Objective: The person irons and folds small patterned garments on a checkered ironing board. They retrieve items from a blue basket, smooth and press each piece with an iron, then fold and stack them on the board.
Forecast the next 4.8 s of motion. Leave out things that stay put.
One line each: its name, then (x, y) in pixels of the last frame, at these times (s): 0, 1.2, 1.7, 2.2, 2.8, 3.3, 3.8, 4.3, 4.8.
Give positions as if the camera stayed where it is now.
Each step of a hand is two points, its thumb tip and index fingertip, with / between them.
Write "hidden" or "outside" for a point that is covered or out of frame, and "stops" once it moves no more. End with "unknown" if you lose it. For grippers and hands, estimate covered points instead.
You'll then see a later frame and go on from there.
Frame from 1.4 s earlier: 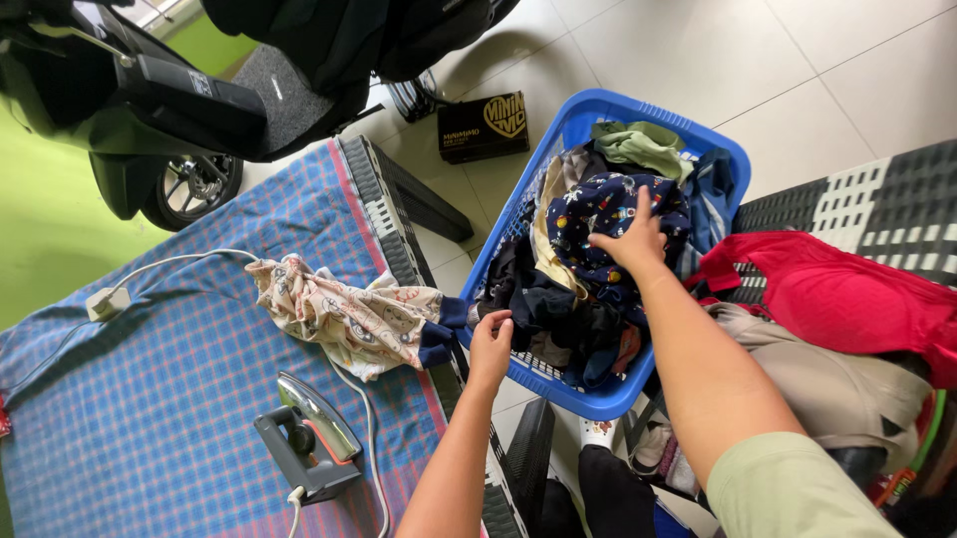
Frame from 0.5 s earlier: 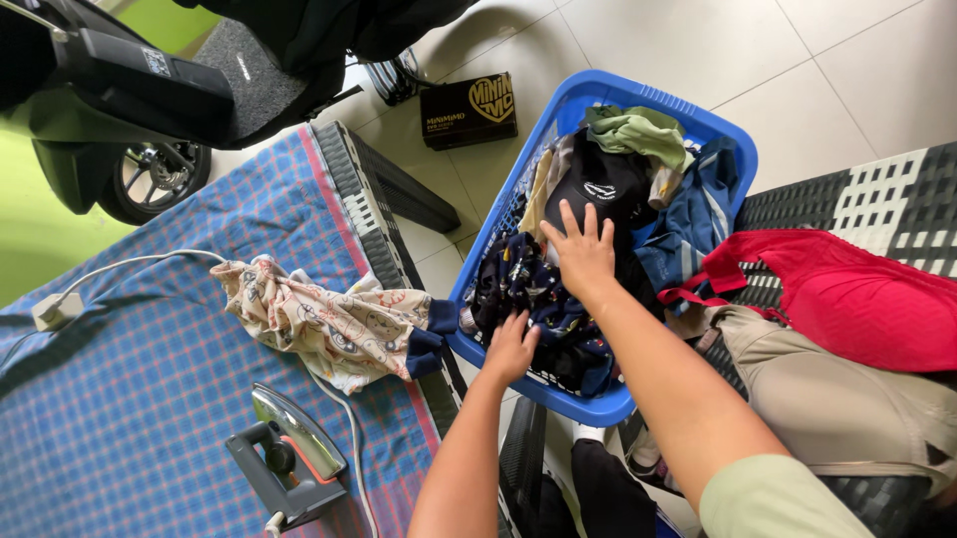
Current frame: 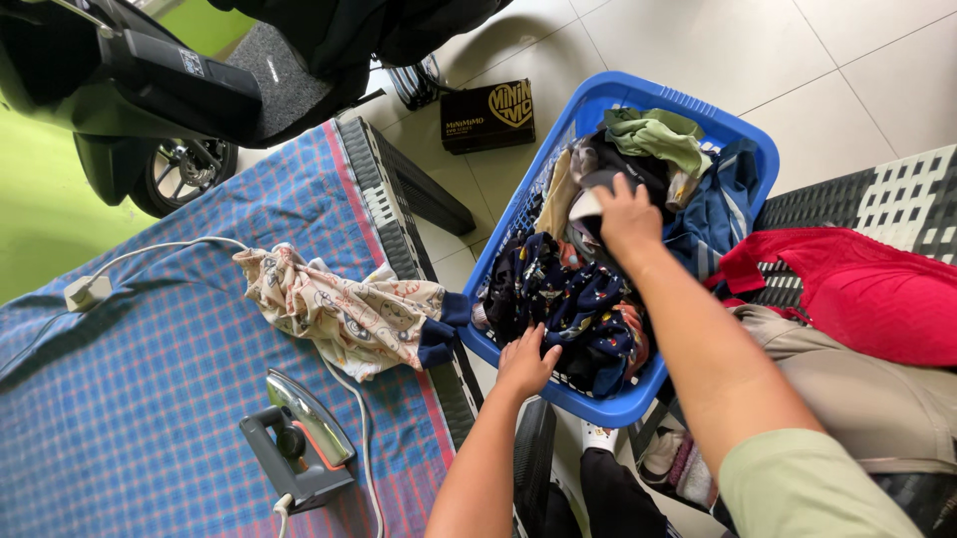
black cap with white logo: (616, 182) (568, 395) outside outside outside (941, 226) (892, 325) stops
beige cap: (586, 206) (541, 411) (559, 405) (659, 396) (702, 393) (709, 372) (735, 384) outside (950, 214)
left hand: (557, 349)/(539, 322) (519, 355)/(516, 341) (538, 324)/(535, 319) (659, 323)/(659, 309) (704, 328)/(707, 313) (714, 308)/(716, 291) (760, 313)/(769, 277) (732, 281)/(730, 239) (757, 298)/(760, 280)
right hand: (609, 212)/(594, 191) (564, 370)/(560, 346) outside (951, 296)/(911, 296) outside (922, 308)/(890, 311) (822, 317)/(802, 284) outside outside/(929, 234)

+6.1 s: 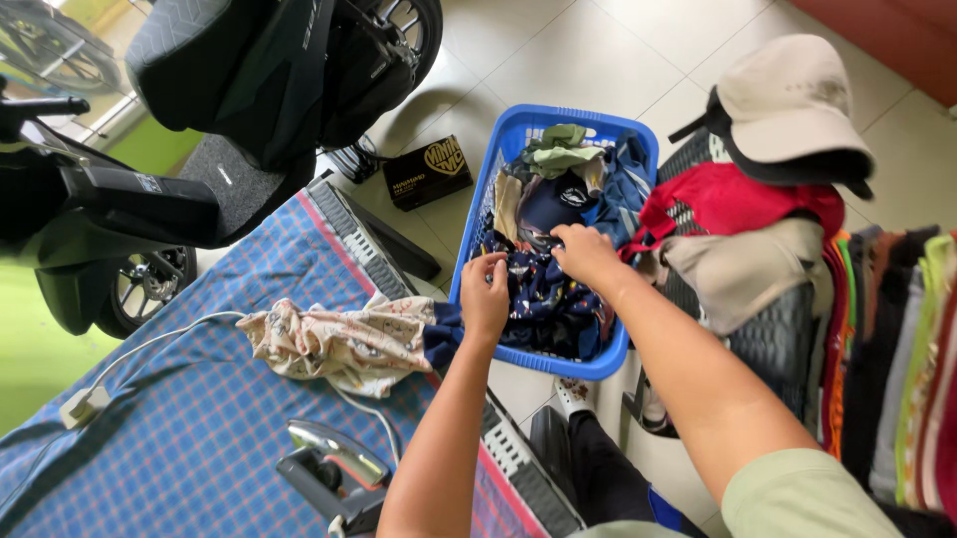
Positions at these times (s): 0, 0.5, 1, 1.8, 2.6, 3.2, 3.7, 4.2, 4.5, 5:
navy cap: (555, 203) (555, 203) (564, 153) (541, 187) (572, 308) outside (770, 76) (832, 84) (832, 84) hidden
cream animal-print top: hidden hidden hidden (537, 224) (463, 296) (517, 223) (557, 221) (538, 282) (450, 311) outside
left hand: (501, 263)/(501, 257) (511, 239)/(512, 237) (522, 243)/(523, 242) (527, 251)/(513, 228) (430, 249)/(435, 258) (501, 160)/(509, 177) (560, 144)/(560, 170) (573, 227)/(564, 207) (370, 333)/(373, 311) outside
right hand: (553, 252)/(554, 235) (552, 237)/(528, 220) (559, 204)/(554, 195) (560, 192)/(560, 189) (586, 226)/(583, 213) outside (740, 116)/(742, 100) (583, 248)/(533, 187) (424, 340)/(420, 311) outside

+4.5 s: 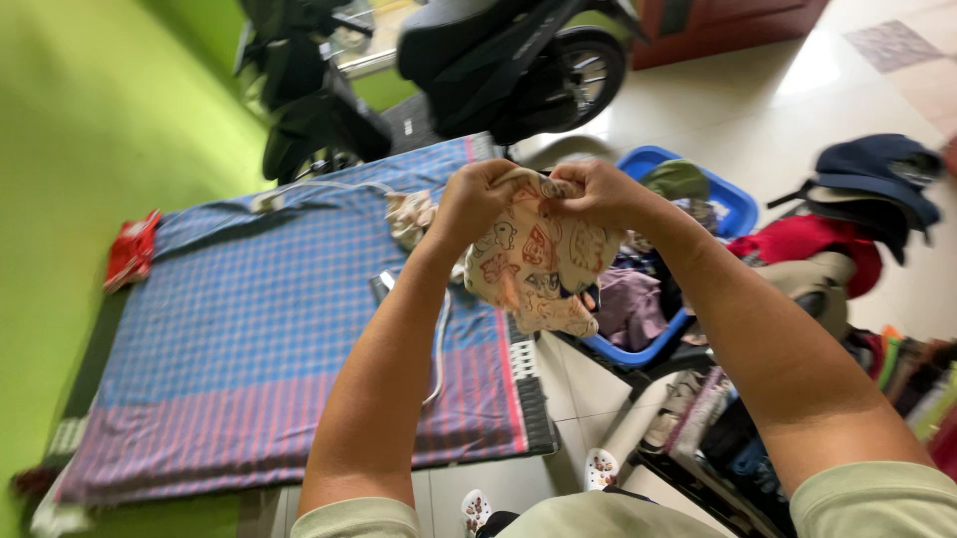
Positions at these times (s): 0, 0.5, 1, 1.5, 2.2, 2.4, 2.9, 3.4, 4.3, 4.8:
cream animal-print top: (538, 251) (290, 314) (230, 358) (223, 361) (223, 361) (223, 361) (223, 361) (163, 340) outside outside
cream animal-print pants with navy cuffs: (410, 217) (410, 217) (410, 217) (410, 217) (410, 217) (410, 217) (423, 203) (135, 142) (210, 328) (201, 316)
clothes iron: (384, 287) (384, 287) (377, 319) (405, 311) (369, 235) (362, 229) stops
left hand: (520, 182)/(525, 177) (184, 271)/(190, 269) (141, 341)/(126, 325) (293, 317)/(295, 313) (339, 276)/(343, 275) (349, 276)/(353, 276) (358, 286)/(361, 285) (273, 365)/(269, 348) (181, 355)/(178, 349) (147, 307)/(151, 300)
right hand: (542, 212)/(546, 201) (316, 272)/(327, 262) (335, 317)/(343, 299) (385, 303)/(405, 290) (370, 256)/(380, 239) (394, 241)/(392, 228) (413, 203)/(419, 195) (149, 106)/(149, 85) (231, 328)/(255, 306) (258, 311)/(270, 304)

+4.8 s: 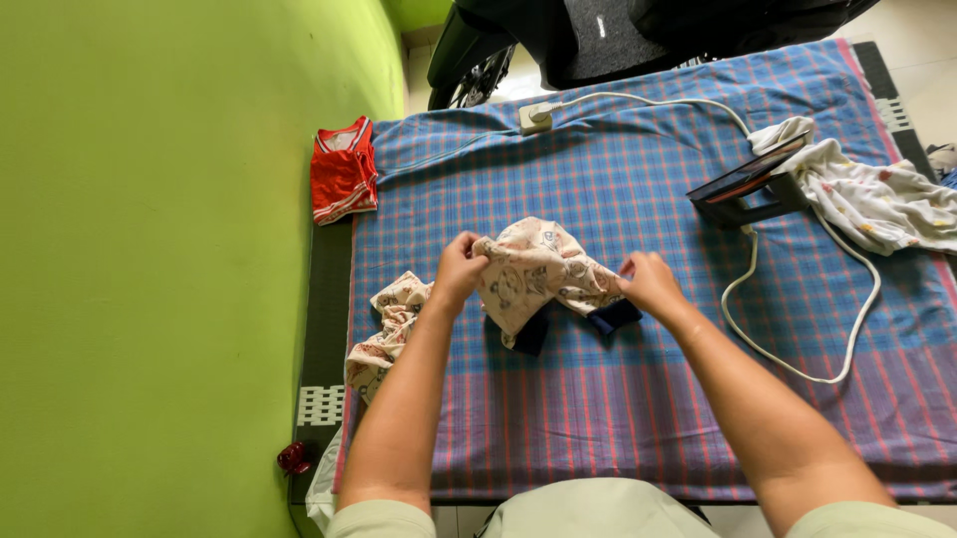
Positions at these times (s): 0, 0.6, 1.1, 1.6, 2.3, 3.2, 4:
cream animal-print pants with navy cuffs: (549, 276) (582, 305) (561, 289) (582, 280) (636, 214) (701, 200) (566, 251)
left hand: (488, 260)/(490, 250) (555, 208)/(556, 205) (581, 349)/(591, 336) (566, 291)/(578, 279) (511, 127)/(510, 120) (627, 73)/(631, 77) (484, 243)/(475, 227)
right hand: (614, 276)/(622, 267) (570, 223)/(560, 204) (597, 288)/(593, 281) (615, 298)/(591, 287) (698, 131)/(716, 114) (847, 111)/(833, 71) (509, 329)/(495, 308)

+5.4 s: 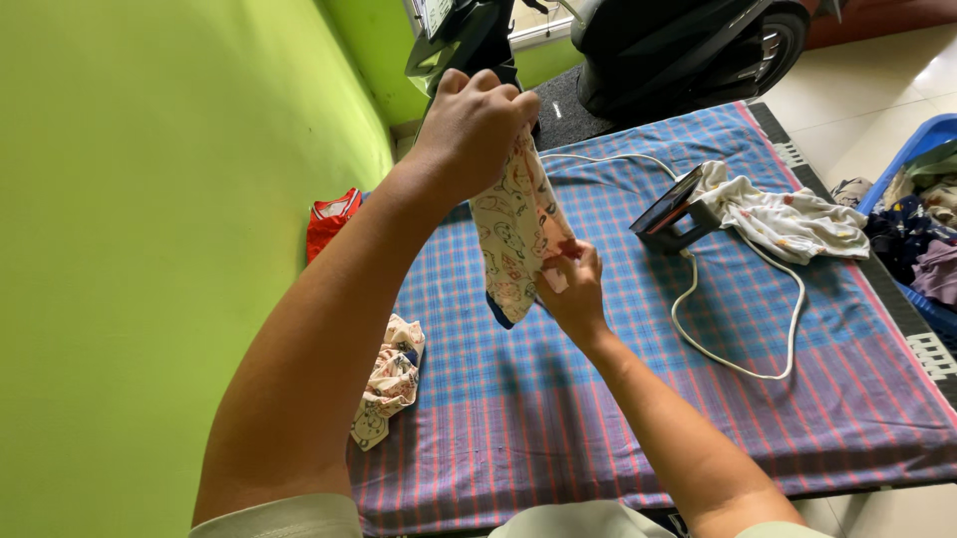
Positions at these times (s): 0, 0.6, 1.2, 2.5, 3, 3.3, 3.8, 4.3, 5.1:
cream animal-print pants with navy cuffs: (517, 224) (537, 193) (518, 193) (507, 270) (540, 275) (541, 315) (539, 319) (536, 321) (529, 317)
left hand: (511, 149)/(531, 114) (512, 134)/(535, 87) (452, 108)/(456, 84) (415, 192)/(427, 168) (439, 294)/(442, 284) (435, 351)/(433, 342) (518, 290)/(524, 278) (516, 279)/(509, 276) (505, 268)/(501, 267)
right hand: (537, 276)/(546, 266) (547, 273)/(562, 260) (591, 259)/(589, 249) (586, 294)/(590, 289) (623, 309)/(624, 296) (629, 311)/(638, 307) (615, 271)/(612, 257) (604, 268)/(606, 261) (603, 259)/(608, 251)

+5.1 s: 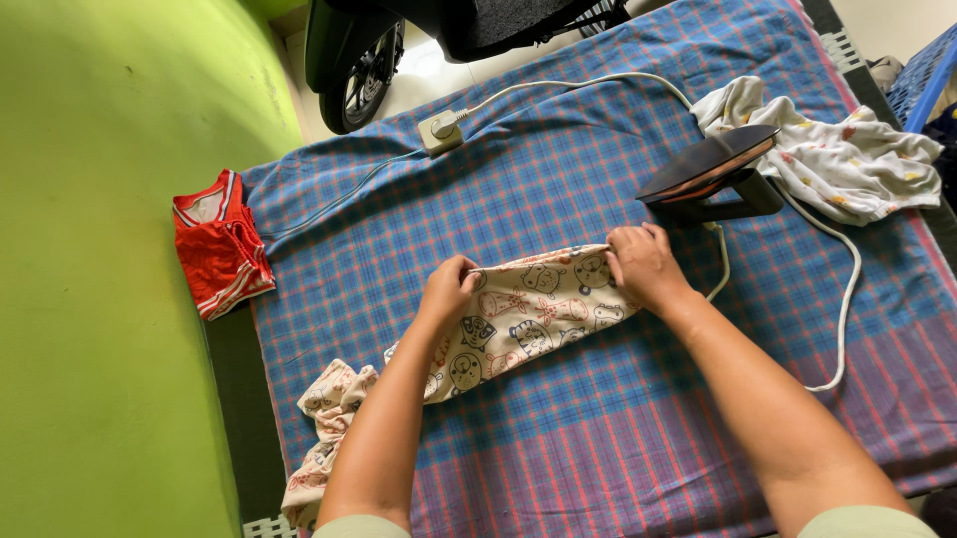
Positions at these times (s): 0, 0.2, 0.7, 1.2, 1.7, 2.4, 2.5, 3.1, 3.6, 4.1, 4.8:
cream animal-print pants with navy cuffs: (516, 314) (525, 316) (563, 316) (540, 309) (528, 308) stops
clothes iron: (712, 176) (712, 176) (712, 176) (712, 176) (712, 176) (698, 174) (646, 200) (556, 321) (541, 337) (445, 362) (548, 317)
left hand: (479, 273)/(473, 270) (481, 299)/(474, 289) (458, 353)/(454, 340) (406, 351)/(397, 337) (420, 364)/(392, 353) (503, 361)/(506, 351) (508, 364)/(510, 356) (510, 380)/(514, 373) (427, 375)/(420, 374) (408, 378)/(412, 382) (409, 379)/(415, 378)
right hand: (606, 253)/(612, 243) (616, 262)/(622, 240) (650, 278)/(652, 245) (656, 254)/(679, 211) (596, 326)/(593, 290) (707, 191)/(728, 184) (651, 212)/(674, 199) (534, 313)/(546, 301) (525, 348)/(540, 321) (428, 374)/(438, 347) (528, 322)/(539, 298)

